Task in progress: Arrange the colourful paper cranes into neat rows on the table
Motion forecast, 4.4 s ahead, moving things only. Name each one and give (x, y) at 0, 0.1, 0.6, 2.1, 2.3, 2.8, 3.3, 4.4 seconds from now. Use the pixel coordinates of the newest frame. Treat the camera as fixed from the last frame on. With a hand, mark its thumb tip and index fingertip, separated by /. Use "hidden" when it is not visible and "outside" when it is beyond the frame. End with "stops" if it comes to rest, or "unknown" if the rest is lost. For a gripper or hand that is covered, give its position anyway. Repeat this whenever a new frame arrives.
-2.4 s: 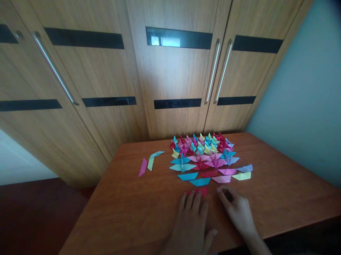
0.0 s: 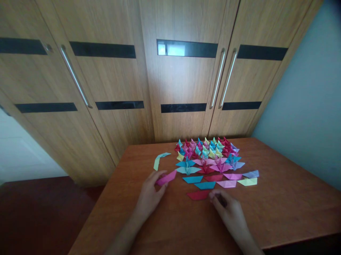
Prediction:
pink folded paper boat: (167, 178) (175, 185) (183, 201) (219, 192) stops
light green folded paper boat: (156, 164) (156, 164) (156, 164) (156, 164) (156, 164) (156, 164) (158, 163) (172, 173)
left hand: (165, 182)/(168, 172) (173, 190)/(176, 179) (179, 201)/(184, 195) (176, 201)/(182, 200) (176, 201)/(182, 201) (164, 184)/(167, 179) (158, 167)/(157, 162) (172, 178)/(171, 181)
right hand: (211, 196)/(210, 199) (200, 197)/(198, 199) (186, 201)/(184, 203) (226, 191)/(232, 182) (228, 191)/(233, 181) (175, 199)/(170, 200) (169, 205)/(164, 209) (175, 193)/(171, 191)

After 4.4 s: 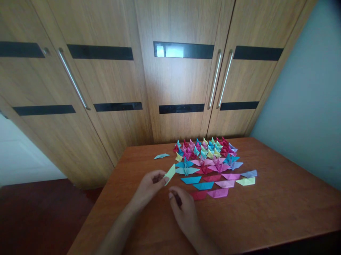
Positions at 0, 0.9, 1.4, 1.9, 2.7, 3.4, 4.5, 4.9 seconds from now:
light green folded paper boat: (169, 174) (175, 192) (176, 188) (229, 183) (241, 191) stops
left hand: (169, 179)/(169, 181) (176, 193)/(175, 196) (175, 191)/(172, 197) (175, 190)/(172, 198) (175, 191)/(172, 198) (170, 185)/(170, 190) (157, 159)/(162, 157) (153, 163)/(158, 161)
right hand: (173, 194)/(169, 191) (183, 184)/(183, 194) (180, 185)/(181, 194) (233, 183)/(234, 191) (245, 189)/(251, 193) (190, 185)/(189, 188) (163, 200)/(160, 203) (163, 200)/(160, 203)

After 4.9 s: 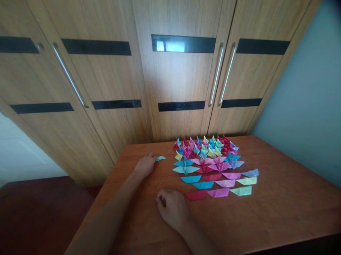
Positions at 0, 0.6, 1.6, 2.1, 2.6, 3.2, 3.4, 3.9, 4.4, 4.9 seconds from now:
light blue folded paper boat: (159, 158) (156, 169) (168, 183) (168, 184) (256, 180) (261, 188) stops
left hand: (152, 162)/(157, 160) (149, 172)/(154, 170) (169, 187)/(169, 188) (170, 188)/(169, 192) (172, 190)/(172, 194) (172, 190)/(172, 195) (172, 190)/(172, 195) (172, 189)/(172, 194) (167, 183)/(168, 177) (160, 187)/(167, 179)
right hand: (162, 200)/(159, 202) (162, 200)/(160, 204) (171, 183)/(171, 187) (177, 180)/(177, 186) (265, 179)/(268, 177) (267, 186)/(273, 186) (268, 185)/(273, 186) (273, 183)/(275, 185) (176, 177)/(173, 179) (157, 180)/(157, 194)

